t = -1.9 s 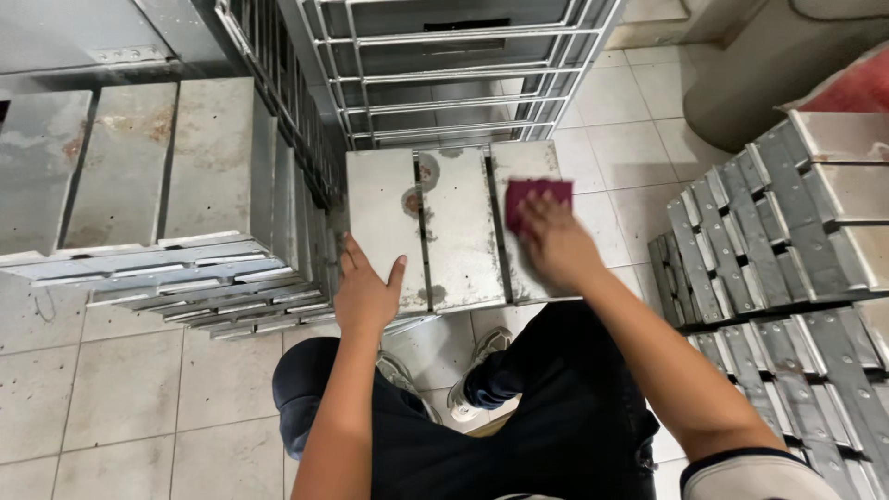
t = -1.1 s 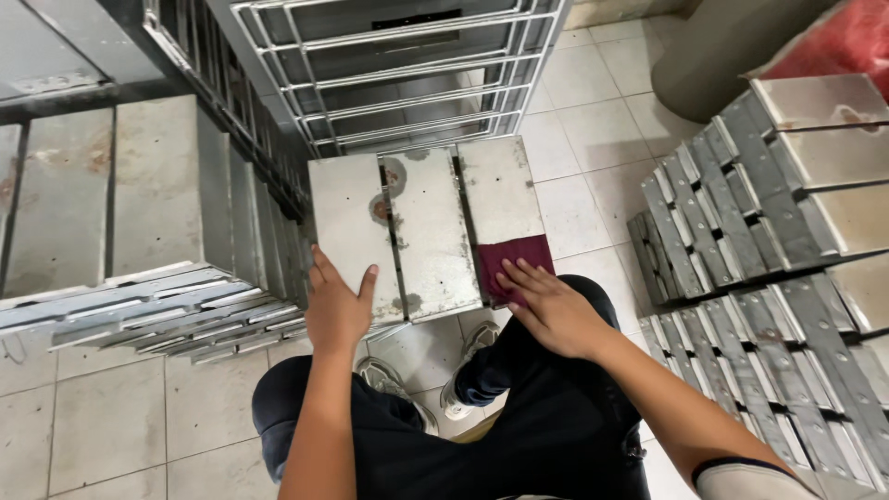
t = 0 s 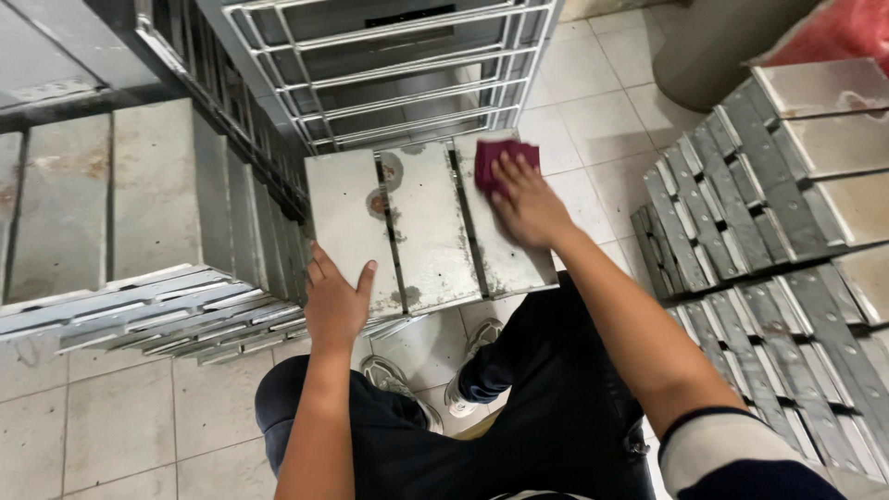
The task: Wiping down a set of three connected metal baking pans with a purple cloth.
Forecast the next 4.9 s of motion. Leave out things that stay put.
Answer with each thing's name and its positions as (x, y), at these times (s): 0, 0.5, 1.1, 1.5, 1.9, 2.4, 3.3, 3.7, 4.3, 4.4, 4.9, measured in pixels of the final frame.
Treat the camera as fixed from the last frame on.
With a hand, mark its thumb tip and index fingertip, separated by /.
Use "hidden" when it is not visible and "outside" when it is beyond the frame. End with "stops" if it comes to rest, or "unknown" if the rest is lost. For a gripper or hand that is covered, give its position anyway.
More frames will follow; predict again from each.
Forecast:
purple cloth: (504, 161) (408, 233) (445, 191) (384, 202) (387, 190) (388, 183) (336, 208) (312, 211) (425, 284) (426, 284) (419, 224)
left hand: (373, 262)/(313, 247) (367, 258)/(310, 246) (368, 265)/(308, 250) (365, 267)/(306, 251) (365, 266)/(306, 251) (364, 263)/(306, 250) (363, 267)/(307, 252) (358, 276)/(308, 255) (340, 261)/(317, 244) (353, 258)/(326, 245) (349, 261)/(325, 245)
right hand: (493, 198)/(492, 166) (408, 271)/(395, 249) (441, 234)/(428, 208) (378, 247)/(361, 230) (388, 230)/(384, 204) (391, 191)/(394, 184) (349, 240)/(332, 211) (308, 253)/(299, 222) (460, 303)/(426, 301) (464, 303)/(426, 298) (426, 202)/(422, 209)

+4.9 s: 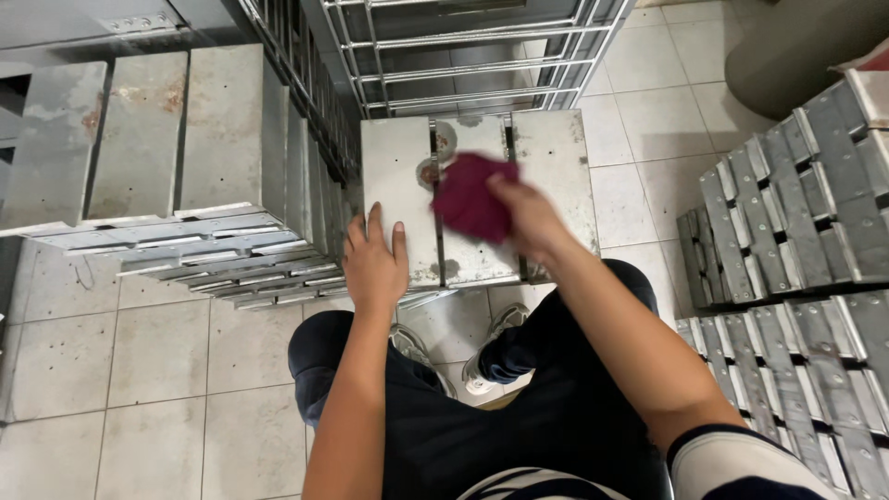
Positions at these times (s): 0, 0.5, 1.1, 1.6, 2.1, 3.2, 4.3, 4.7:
purple cloth: (474, 197) (476, 208) (468, 201) (549, 214) (554, 141) (595, 149) (594, 69) (352, 147)
set of three connected metal baking pans: (475, 200) (475, 199) (475, 199) (480, 203) (480, 198) (477, 207) (470, 181) (475, 187)
left hand: (399, 226)/(377, 208) (419, 236)/(377, 205) (419, 234)/(375, 204) (424, 235)/(380, 204) (423, 228)/(381, 200) (421, 231)/(372, 209) (388, 217)/(319, 148) (390, 228)/(327, 153)
right hand: (486, 175)/(477, 183) (490, 246)/(477, 214) (470, 242)/(455, 215) (552, 254)/(550, 220) (539, 181)/(540, 148) (598, 138)/(584, 163) (594, 83)/(602, 82) (339, 210)/(340, 177)

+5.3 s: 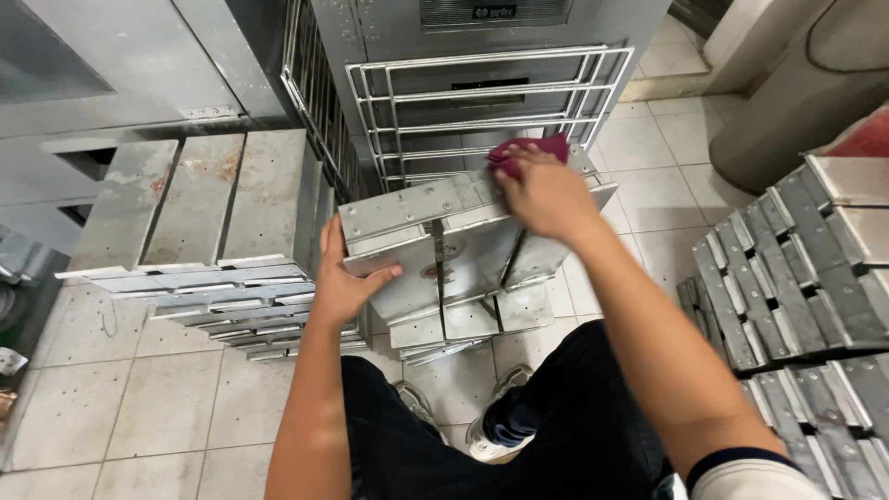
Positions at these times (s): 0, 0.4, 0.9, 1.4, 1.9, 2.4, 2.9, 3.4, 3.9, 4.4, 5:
purple cloth: (528, 154) (354, 211) (558, 167) (508, 188) (615, 138) (607, 166) (594, 174) (558, 165) (553, 161) (454, 199) (419, 188)
right hand: (494, 180)/(502, 169) (343, 254)/(341, 233) (568, 188)/(574, 188) (516, 220)/(517, 218) (654, 127)/(636, 136) (619, 179)/(623, 189) (614, 192)/(603, 181) (563, 191)/(561, 180) (532, 196)/(537, 183) (475, 239)/(447, 218) (410, 227)/(412, 220)

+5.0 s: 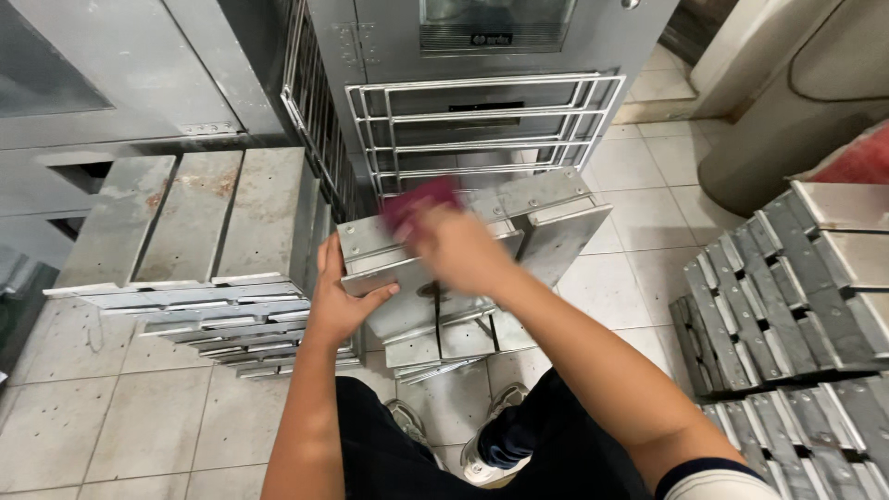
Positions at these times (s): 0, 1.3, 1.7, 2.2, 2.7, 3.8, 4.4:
purple cloth: (420, 207) (584, 167) (493, 193) (536, 202) (598, 218) (594, 290) (585, 268)
set of three connected metal baking pans: (469, 261) (466, 258) (467, 256) (467, 261) (464, 260) (467, 277) (458, 282)
left hand: (395, 293)/(341, 232) (394, 297)/(336, 241) (400, 292)/(342, 234) (396, 298)/(342, 236) (289, 246)/(306, 248) (373, 323)/(360, 287) (385, 309)/(351, 279)
right hand: (410, 246)/(412, 238) (599, 157)/(601, 151) (495, 224)/(491, 206) (558, 216)/(545, 188) (604, 194)/(594, 201) (590, 264)/(580, 280) (585, 256)/(585, 258)

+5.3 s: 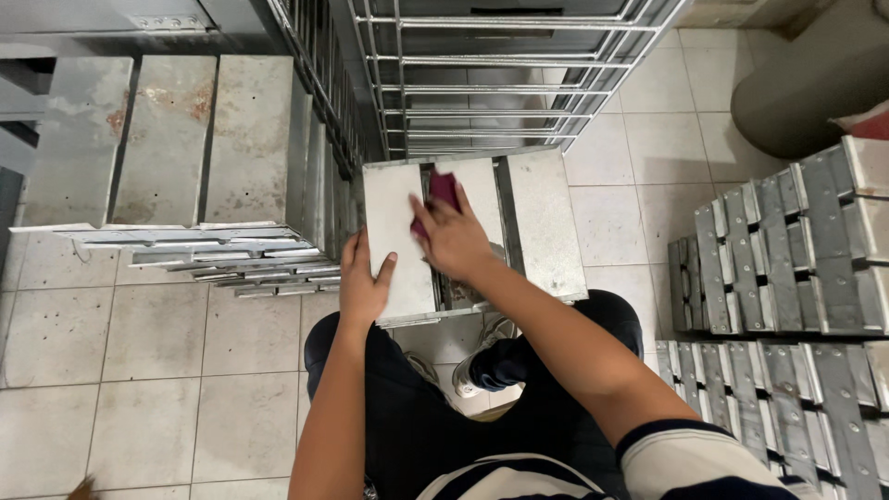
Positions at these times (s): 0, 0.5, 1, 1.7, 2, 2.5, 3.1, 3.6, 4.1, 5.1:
purple cloth: (439, 199) (456, 287) (555, 179) (540, 281) (564, 222) (419, 163) (406, 275) (492, 219) (469, 175) (558, 240)
left hand: (392, 255)/(364, 226) (398, 254)/(373, 224) (396, 256)/(373, 225) (398, 257)/(374, 229) (400, 255)/(376, 225) (397, 249)/(374, 220) (362, 238)/(359, 223) (401, 246)/(372, 224) (401, 249)/(376, 232) (406, 244)/(381, 236)
right hand: (414, 235)/(412, 196) (448, 324)/(441, 302) (539, 192)/(539, 179) (529, 324)/(524, 296) (549, 258)/(557, 223) (407, 203)/(403, 169) (408, 316)/(397, 292) (479, 250)/(485, 223) (449, 204)/(445, 182) (524, 274)/(529, 244)

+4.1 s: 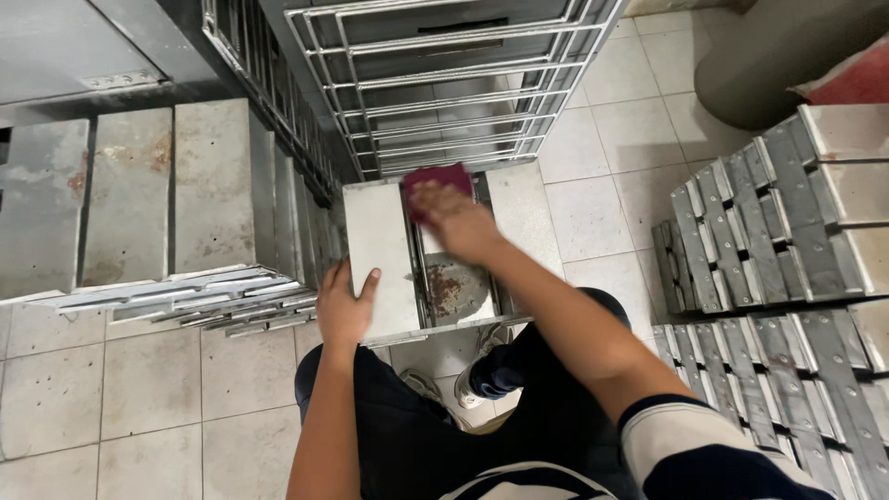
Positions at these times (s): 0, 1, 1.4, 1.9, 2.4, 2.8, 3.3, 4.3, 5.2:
purple cloth: (436, 190) (530, 245) (537, 219) (538, 273) (520, 160) (462, 248) (400, 277) (422, 288) (436, 275)
set of three connected metal baking pans: (453, 251) (451, 248) (452, 254) (450, 250) (456, 244) (456, 237) stops
left hand: (378, 271)/(352, 258) (381, 266)/(357, 260) (381, 274)/(358, 267) (381, 268)/(358, 263) (386, 251)/(360, 250) (381, 247)/(362, 248) (355, 250)/(355, 253) stops
right hand: (419, 221)/(413, 201) (501, 282)/(502, 252) (516, 256)/(518, 221) (512, 318)/(507, 281) (488, 176)/(493, 154) (444, 286)/(430, 261) (387, 323)/(371, 296) (427, 337)/(412, 310) (412, 311)/(410, 272)

